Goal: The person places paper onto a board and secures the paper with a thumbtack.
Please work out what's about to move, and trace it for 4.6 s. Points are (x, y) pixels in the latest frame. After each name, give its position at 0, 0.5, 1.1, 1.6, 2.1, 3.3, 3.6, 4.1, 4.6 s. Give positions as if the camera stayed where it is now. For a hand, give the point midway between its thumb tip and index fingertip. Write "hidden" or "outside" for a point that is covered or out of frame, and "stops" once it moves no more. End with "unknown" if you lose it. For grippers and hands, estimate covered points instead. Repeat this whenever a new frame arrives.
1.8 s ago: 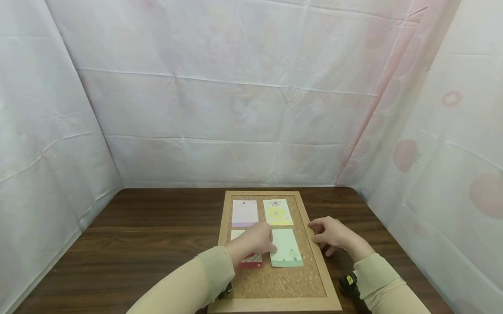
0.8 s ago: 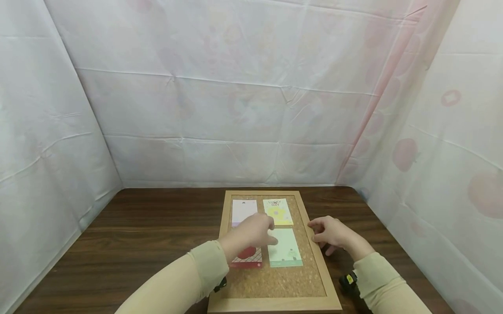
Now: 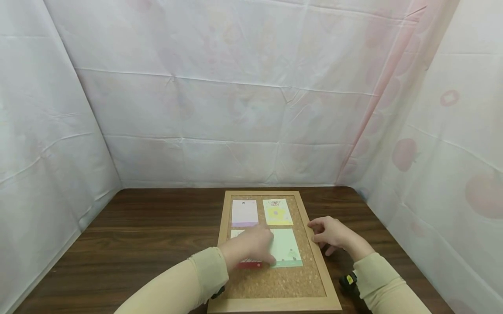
right hand: (309, 234) (310, 234) (315, 220) (331, 218) (346, 235) (346, 248) (342, 242) (336, 246) (332, 246)

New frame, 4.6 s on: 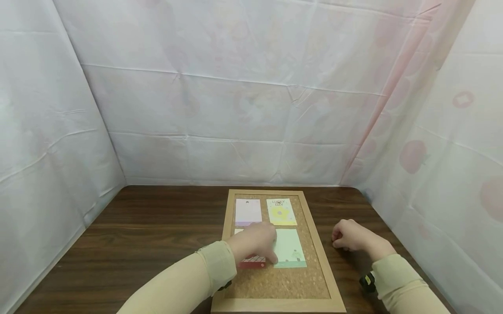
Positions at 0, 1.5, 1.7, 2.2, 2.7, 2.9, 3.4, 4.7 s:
small metal thumbtack: hidden (334, 242) (334, 242) (334, 242) (334, 242) (334, 243) (333, 236) (326, 201)
right hand: (336, 247) (336, 241) (335, 245) (336, 247) (336, 247) (336, 247) (333, 240) (327, 204)

